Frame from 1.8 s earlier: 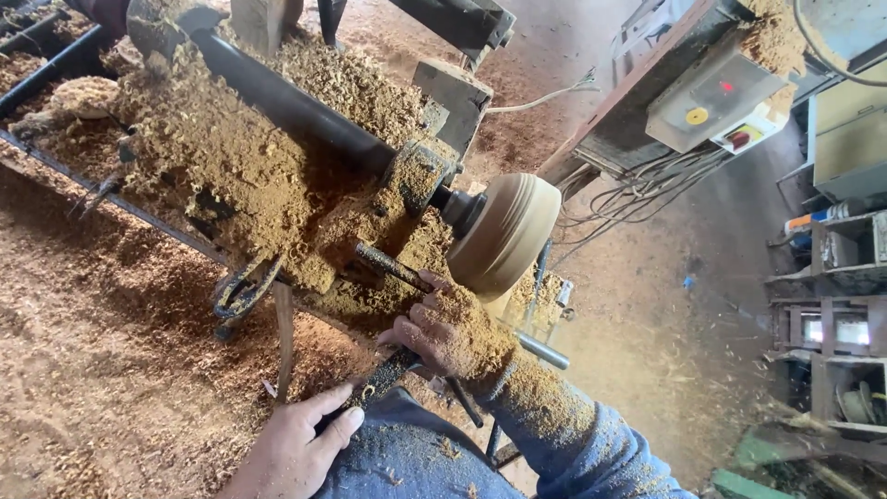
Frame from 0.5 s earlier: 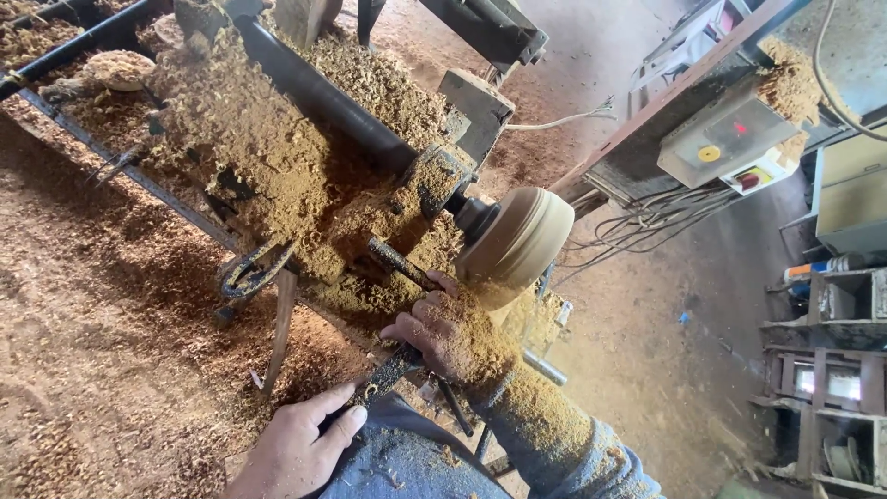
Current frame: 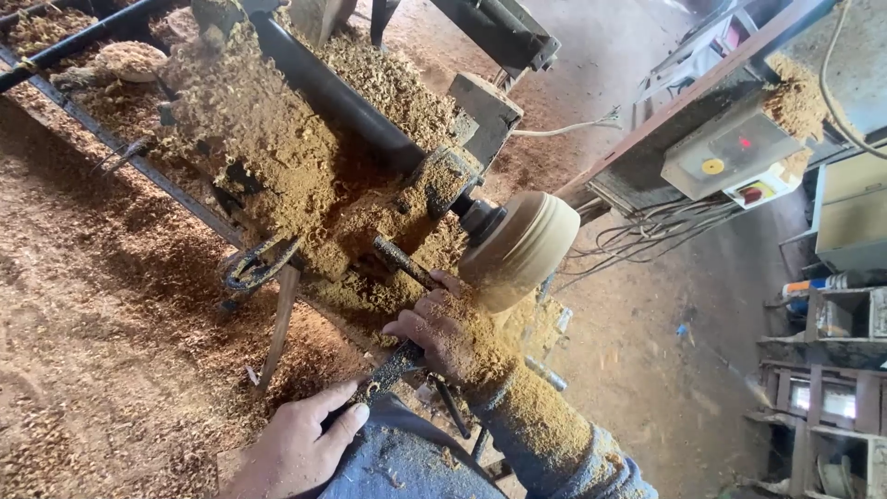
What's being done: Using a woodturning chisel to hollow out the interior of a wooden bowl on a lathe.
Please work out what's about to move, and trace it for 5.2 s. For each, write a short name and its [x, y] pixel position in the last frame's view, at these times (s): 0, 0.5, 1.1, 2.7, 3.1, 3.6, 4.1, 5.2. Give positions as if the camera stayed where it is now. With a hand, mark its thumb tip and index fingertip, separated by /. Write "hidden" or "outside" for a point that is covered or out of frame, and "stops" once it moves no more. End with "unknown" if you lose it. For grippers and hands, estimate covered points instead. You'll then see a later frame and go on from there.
flat dark steel turning chisel: [388, 371] [390, 371] [392, 370] [384, 374] [381, 372] [377, 372] [375, 370] [368, 365]
left hand: [364, 408]/[355, 386] [368, 405]/[358, 385] [372, 406]/[359, 380] [363, 411]/[352, 384] [365, 406]/[355, 377] [363, 401]/[352, 377] [361, 398]/[350, 373] [352, 393]/[345, 366]
right hand: [496, 304]/[418, 295] [510, 340]/[455, 300] [516, 301]/[415, 295] [398, 343]/[397, 314] [414, 323]/[416, 285] [382, 333]/[377, 318] [415, 302]/[421, 288] [382, 326]/[366, 313]

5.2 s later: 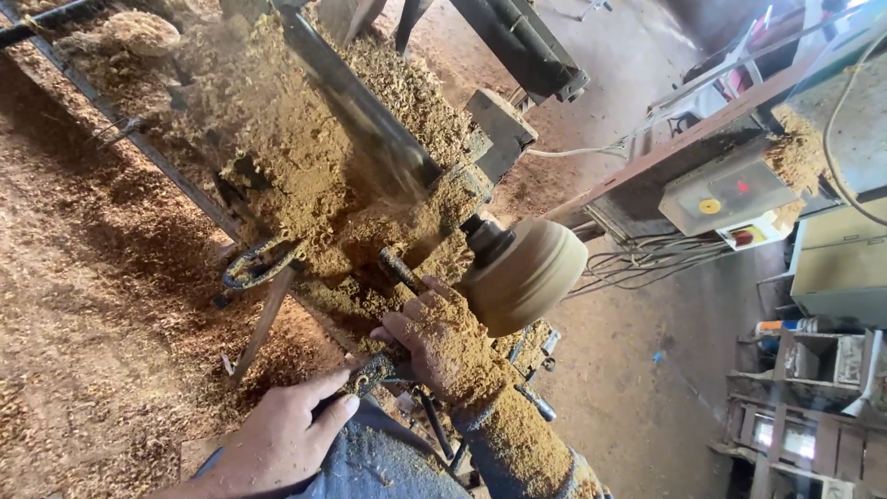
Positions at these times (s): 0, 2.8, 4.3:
flat dark steel turning chisel: [371, 371] [386, 387] [385, 385]
left hand: [355, 400]/[346, 369] [364, 425]/[358, 385] [367, 432]/[355, 391]
right hand: [390, 333]/[376, 319] [497, 344]/[439, 328] [455, 343]/[452, 335]

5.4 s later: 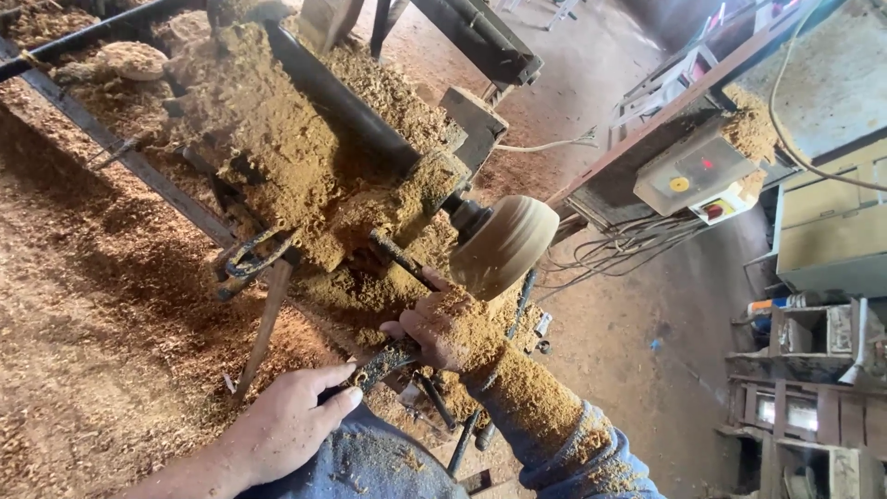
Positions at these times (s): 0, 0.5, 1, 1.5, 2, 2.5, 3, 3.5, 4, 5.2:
flat dark steel turning chisel: [384, 363] [378, 371] [352, 384] [336, 341] [390, 282] [367, 285] stops
coil-spring shock absorber lever: hidden hidden hidden [411, 352] [411, 352] [411, 352] [411, 352] [413, 342] [400, 437] [422, 448]
metal tool rest bar: [406, 262] [406, 262] [406, 262] [406, 262] [406, 262] [406, 262] [406, 262] [406, 262] [406, 262] [461, 319]
left hand: [360, 393]/[353, 364] [360, 397]/[350, 368] [311, 428]/[309, 397] [302, 372]/[307, 356] [378, 307]/[388, 272] [274, 432]/[263, 393] outside/[131, 494] [94, 493]/[95, 472] [215, 477]/[242, 434] [397, 305]/[425, 265]
right hand: [425, 297]/[390, 304] [438, 312]/[431, 321] [375, 349]/[380, 327] [453, 468]/[455, 456] outside [493, 498]/[486, 490] [405, 476]/[408, 427] [377, 362]/[394, 354] [379, 471]/[389, 442] outside/[441, 471]

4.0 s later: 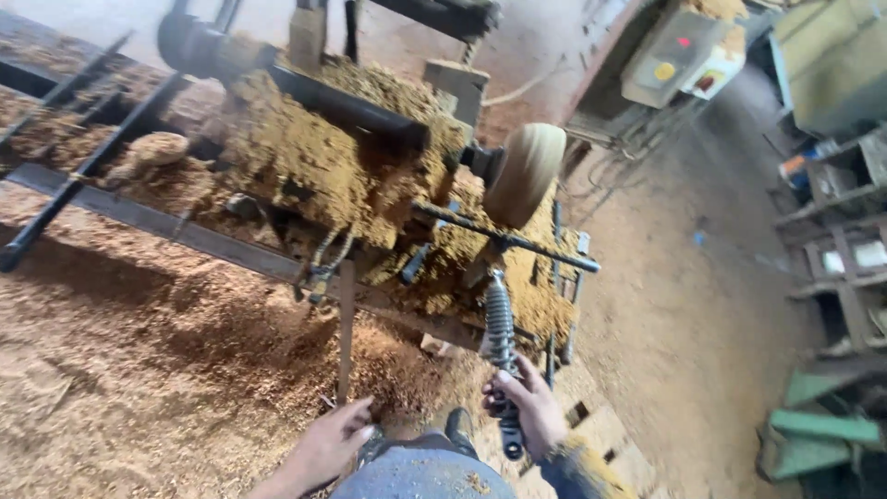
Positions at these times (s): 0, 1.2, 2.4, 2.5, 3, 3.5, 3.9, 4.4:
coil-spring shock absorber lever: [502, 353] [524, 352] [541, 349] [541, 348] [555, 344] [542, 333] [536, 349] [533, 359]
metal tool rest bar: [504, 237] [514, 241] [514, 243] [511, 246] [525, 240] [522, 236] [513, 238] [508, 240]
left hand: [371, 430]/[376, 396] [462, 243]/[472, 203] [463, 205]/[447, 219] [461, 207]/[449, 216] [469, 204]/[470, 214] [553, 359]/[586, 358] [540, 361]/[544, 378] [537, 366]/[542, 380]
right hand: [497, 376]/[495, 358] [529, 427]/[546, 360] [573, 419]/[572, 365] [580, 415]/[577, 363] [587, 405]/[586, 354] [569, 414]/[574, 374] [551, 273]/[574, 287] [547, 274]/[572, 295]

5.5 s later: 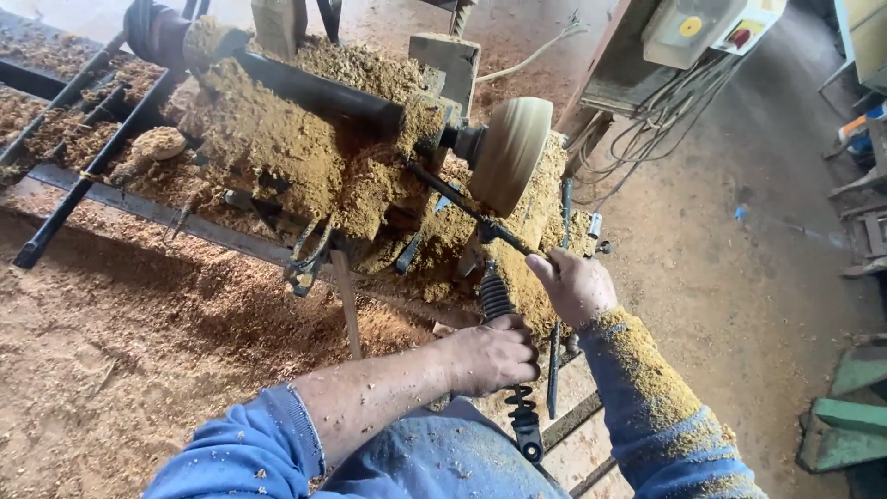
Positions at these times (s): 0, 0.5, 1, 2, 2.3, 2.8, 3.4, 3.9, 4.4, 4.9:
coil-spring shock absorber lever: [510, 358] [502, 356] [485, 356] [466, 353] [466, 351] [463, 352] [464, 314] [470, 281] stops
metal tool rest bar: [492, 229] [491, 229] [490, 228] [488, 225] [490, 226] [486, 224] [493, 227] [475, 222] stops
left hand: [527, 374]/[522, 374] [512, 375]/[510, 378] [485, 394]/[492, 389] [443, 395]/[470, 399] [435, 400]/[478, 392] [481, 405]/[477, 411] [478, 382]/[466, 363] [398, 415]/[383, 408] [410, 395]/[393, 398] [374, 459]/[373, 444]
right hand: [529, 258]/[550, 280] [524, 257]/[550, 281] [523, 259]/[548, 279] [524, 256]/[549, 279] [526, 257]/[554, 279] [524, 256]/[538, 276] [539, 258]/[548, 271] [601, 318]/[604, 316] [561, 264]/[565, 248] [566, 249]/[572, 256]

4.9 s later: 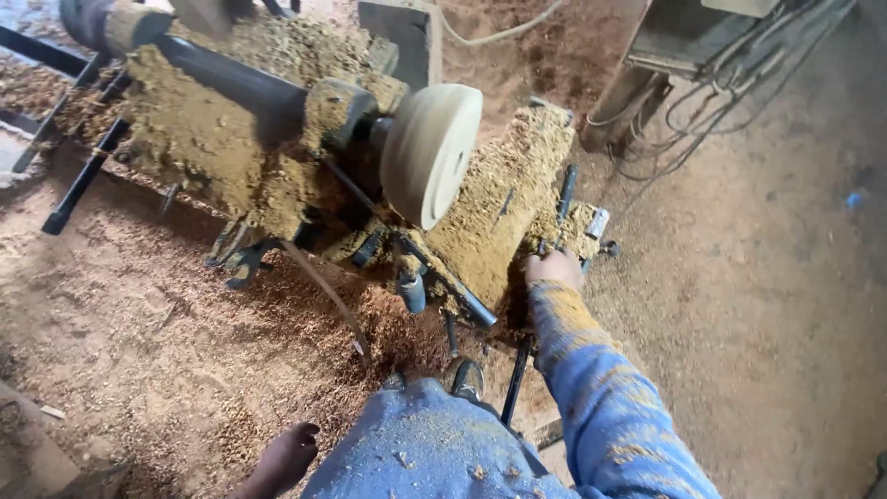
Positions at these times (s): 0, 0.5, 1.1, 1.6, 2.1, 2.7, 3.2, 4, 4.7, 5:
wide black turning chisel: [545, 252] [623, 298] [533, 367] [325, 355] [307, 302] [323, 284] [316, 282] [307, 272] [301, 264] [296, 262]
left hand: [314, 448]/[321, 431] [365, 392]/[366, 364] [490, 407]/[484, 382] [320, 388]/[323, 340] [300, 323]/[315, 290] [325, 308]/[327, 270] [318, 303]/[324, 267] [305, 295]/[318, 261] [297, 288]/[317, 251] [298, 283]/[317, 243]
right hand: [536, 258]/[548, 264] [680, 267]/[633, 251] [594, 353]/[596, 290] [351, 343]/[331, 320] [302, 300]/[291, 257] [324, 254]/[320, 249] [321, 253]/[309, 244] [291, 254]/[302, 237] [283, 244]/[298, 229] [265, 262]/[288, 233]

